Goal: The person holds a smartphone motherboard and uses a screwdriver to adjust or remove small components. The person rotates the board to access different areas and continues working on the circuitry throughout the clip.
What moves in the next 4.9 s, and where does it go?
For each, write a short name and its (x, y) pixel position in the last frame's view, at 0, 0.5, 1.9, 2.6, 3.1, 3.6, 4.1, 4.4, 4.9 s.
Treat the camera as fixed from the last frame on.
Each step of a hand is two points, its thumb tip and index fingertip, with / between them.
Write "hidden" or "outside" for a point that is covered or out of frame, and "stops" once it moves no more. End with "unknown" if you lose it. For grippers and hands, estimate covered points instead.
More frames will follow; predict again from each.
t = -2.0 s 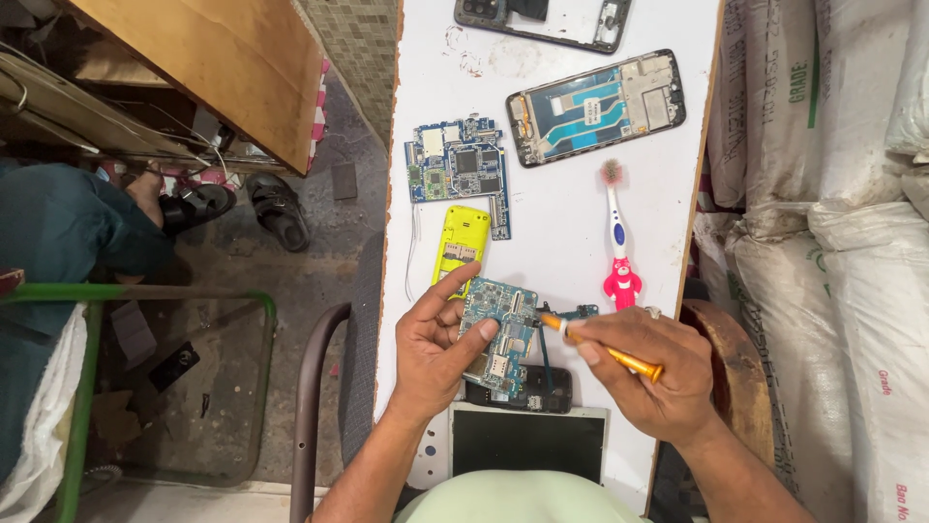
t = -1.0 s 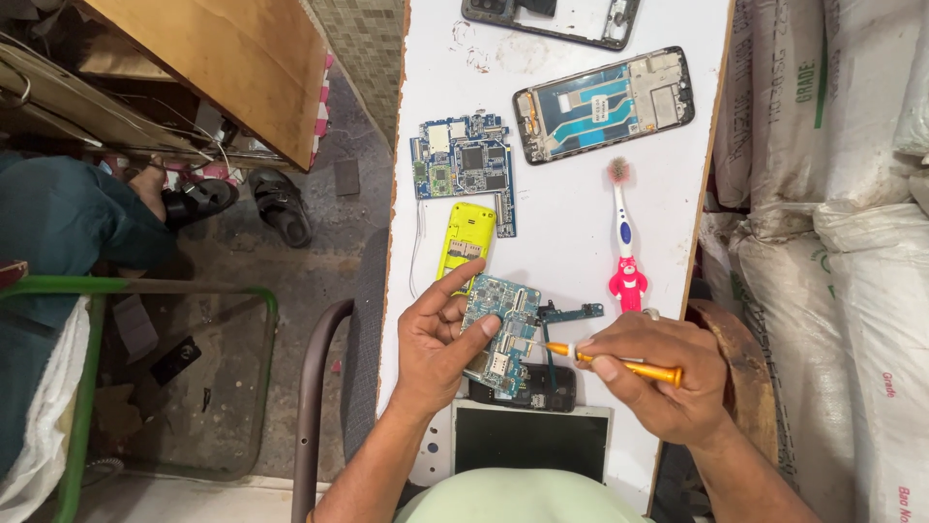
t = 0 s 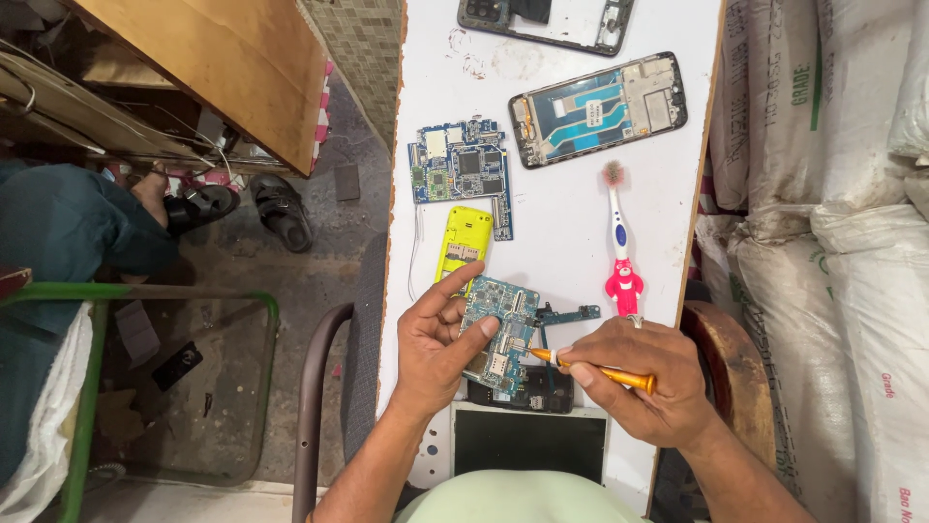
teal smartphone motherboard: (498, 334) (494, 332) (498, 335) (492, 342) (491, 315) (488, 291) stops
orange precision screwdriver: (586, 368) (577, 385) (591, 360) (596, 347) (582, 372) (566, 374) (567, 373) (573, 366) (575, 365)
left hand: (493, 323)/(483, 267) (490, 323)/(478, 265) (474, 310)/(480, 272) (411, 308)/(477, 277) (471, 299)/(460, 252) (470, 302)/(477, 264) (479, 307)/(483, 265) (482, 315)/(488, 277) (482, 319)/(490, 287)
right hand: (575, 370)/(565, 353) (564, 386)/(560, 375) (576, 360)/(572, 346) (586, 343)/(581, 329) (570, 371)/(562, 356) (556, 373)/(550, 359) (555, 374)/(550, 357) (560, 367)/(552, 351) (563, 365)/(556, 351)

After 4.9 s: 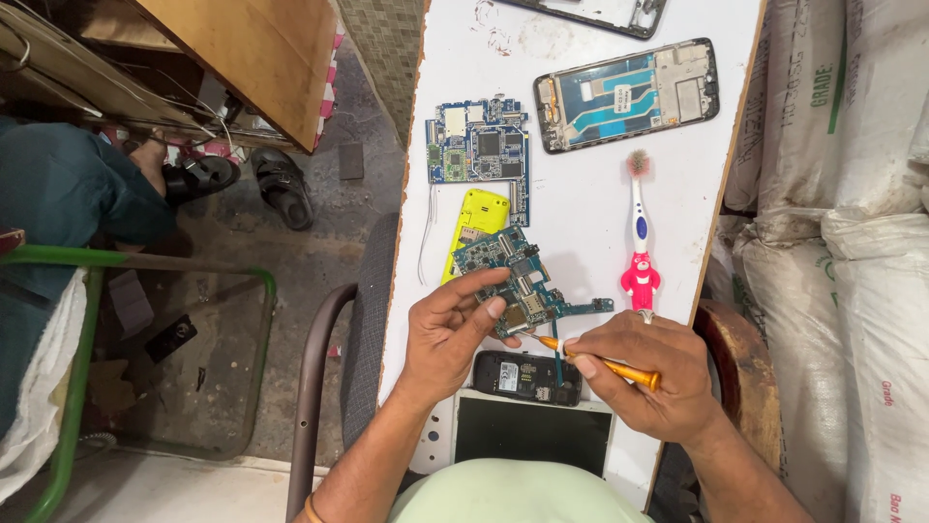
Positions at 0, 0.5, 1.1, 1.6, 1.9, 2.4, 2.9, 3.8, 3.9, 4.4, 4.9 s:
orange precision screwdriver: (592, 359) (599, 350) (591, 367) (585, 362) (598, 347) (597, 342) (622, 333) (618, 339) (609, 344) (600, 355) (589, 356)
left hand: (498, 308)/(507, 276) (501, 310)/(511, 279) (488, 291)/(495, 250) (493, 297)/(498, 255) (494, 300)/(500, 257) (498, 303)/(507, 270) (506, 322)/(510, 289) (507, 323)/(509, 302) (506, 321)/(509, 302) (500, 310)/(510, 296) (504, 312)/(511, 297)
right hand: (580, 359)/(574, 344) (587, 347)/(582, 339) (579, 367)/(573, 352) (574, 363)/(570, 346) (590, 346)/(579, 334) (594, 341)/(580, 334) (624, 328)/(608, 321) (614, 336)/(601, 327) (603, 345)/(592, 335) (592, 357)/(583, 344) (582, 358)/(573, 344)

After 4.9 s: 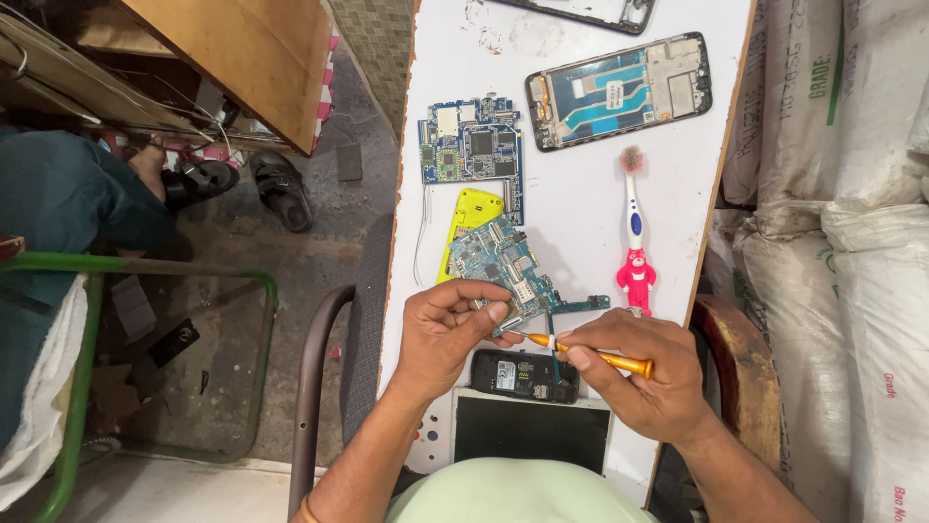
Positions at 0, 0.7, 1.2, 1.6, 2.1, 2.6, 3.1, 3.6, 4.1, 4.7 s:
teal smartphone motherboard: (501, 273) (499, 269) (500, 270) (500, 272) (503, 272) (501, 270) (500, 271) (498, 268) (510, 284) (514, 297)
orange precision screwdriver: (584, 352) (601, 343) (607, 331) (603, 331) (584, 338) (585, 337) (586, 339) (585, 362) (632, 340) (606, 352)
left hand: (499, 309)/(506, 295) (498, 306)/(505, 292) (498, 308)/(506, 293) (500, 310)/(509, 294) (504, 312)/(511, 298) (501, 312)/(509, 298) (503, 313)/(509, 298) (504, 309)/(507, 294) (500, 323)/(452, 224) (486, 318)/(495, 263)
right hand: (577, 353)/(568, 340) (591, 342)/(583, 329) (602, 326)/(589, 320) (601, 327)/(586, 323) (584, 338)/(571, 334) (585, 339)/(573, 333) (581, 338)/(571, 331) (571, 357)/(577, 350) (621, 333)/(619, 320) (595, 351)/(591, 334)

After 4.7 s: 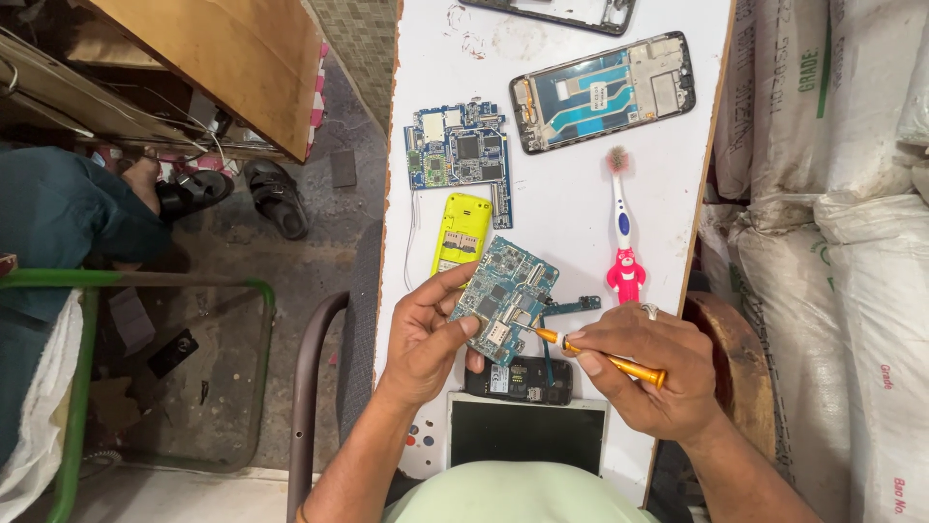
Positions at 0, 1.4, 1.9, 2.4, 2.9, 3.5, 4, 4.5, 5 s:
teal smartphone motherboard: (502, 299) (502, 295) (510, 292) (501, 289) (500, 289) (491, 275) (498, 278) stops
orange precision screwdriver: (594, 353) (636, 324) (639, 318) (618, 326) (615, 323) (635, 326) (581, 340) (584, 335) (583, 329)
left hand: (474, 322)/(483, 266) (472, 304)/(485, 274) stops
right hand: (583, 352)/(578, 335) (627, 317)/(623, 306) (627, 308)/(625, 298) (607, 323)/(605, 309) (605, 322)/(604, 309) (623, 319)/(625, 307) (567, 340)/(569, 326) (570, 333)/(571, 321) (574, 330)/(569, 319)

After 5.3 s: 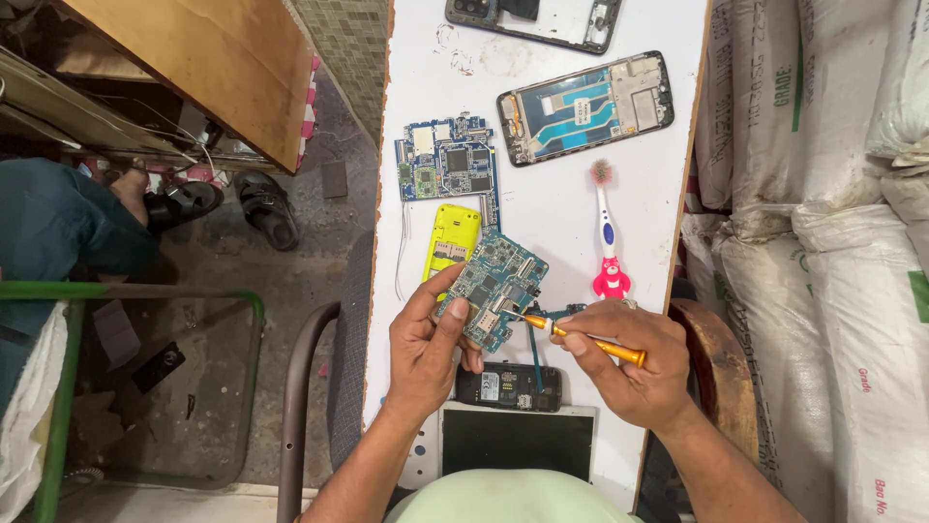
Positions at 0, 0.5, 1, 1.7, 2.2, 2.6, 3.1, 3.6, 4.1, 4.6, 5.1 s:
teal smartphone motherboard: (492, 289) (490, 285) (469, 274) (461, 273) (461, 269) (461, 267) (458, 264) (475, 276) (505, 304) (505, 327) (521, 319)
orange precision screwdriver: (579, 337) (579, 334) (573, 343) (542, 364) (543, 363) (548, 358) (556, 348) (621, 299) (566, 291) (574, 287) (574, 292)
left hand: (460, 308)/(469, 272) (464, 306)/(465, 270) (453, 301)/(452, 278) (448, 297)/(474, 290) (454, 299)/(475, 299) (455, 301)/(478, 299) (456, 301)/(477, 299) (475, 318)/(483, 320) (502, 357)/(492, 350) (462, 311)/(480, 318) (452, 317)/(484, 339)
right hand: (570, 339)/(567, 327) (567, 335)/(567, 319) (562, 345)/(560, 330) (532, 368)/(527, 349) (533, 369)/(529, 351) (538, 361)/(533, 344) (547, 349)/(540, 337) (620, 304)/(612, 282) (562, 334)/(561, 321) (559, 335)/(560, 303) (584, 310)/(562, 308)

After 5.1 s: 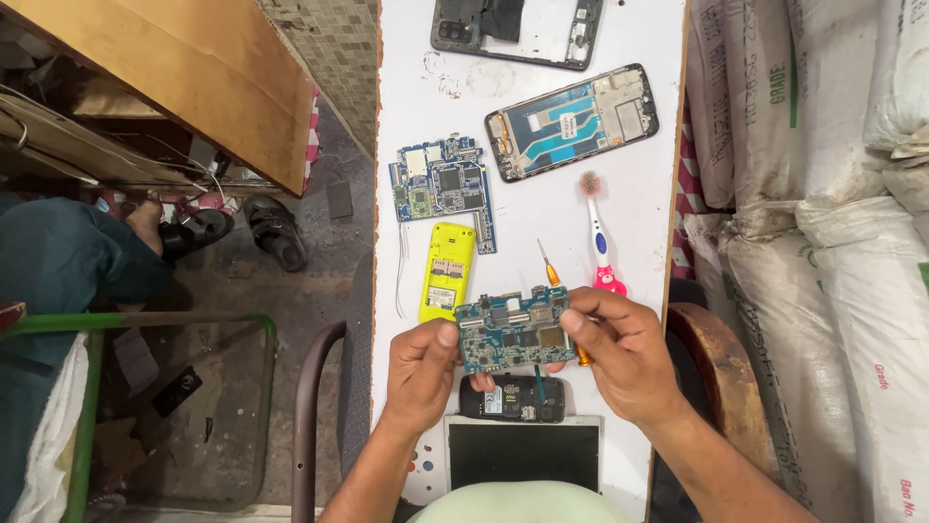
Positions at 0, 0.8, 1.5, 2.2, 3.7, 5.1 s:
teal smartphone motherboard: (512, 330) (521, 321) (510, 326) (507, 326) (485, 323) (472, 316)
orange precision screwdriver: (563, 301) (572, 294) (559, 314) (555, 300) (507, 283) (640, 369)
left hand: (445, 331)/(478, 350) (476, 349)/(489, 352) (449, 333)/(471, 349) (473, 339)/(482, 334) (474, 339)/(467, 322) (466, 333)/(457, 314)
right hand: (573, 318)/(553, 318) (583, 312)/(559, 305) (566, 330)/(566, 353) (559, 338)/(550, 342) (534, 350)/(527, 352) (819, 395)/(679, 404)

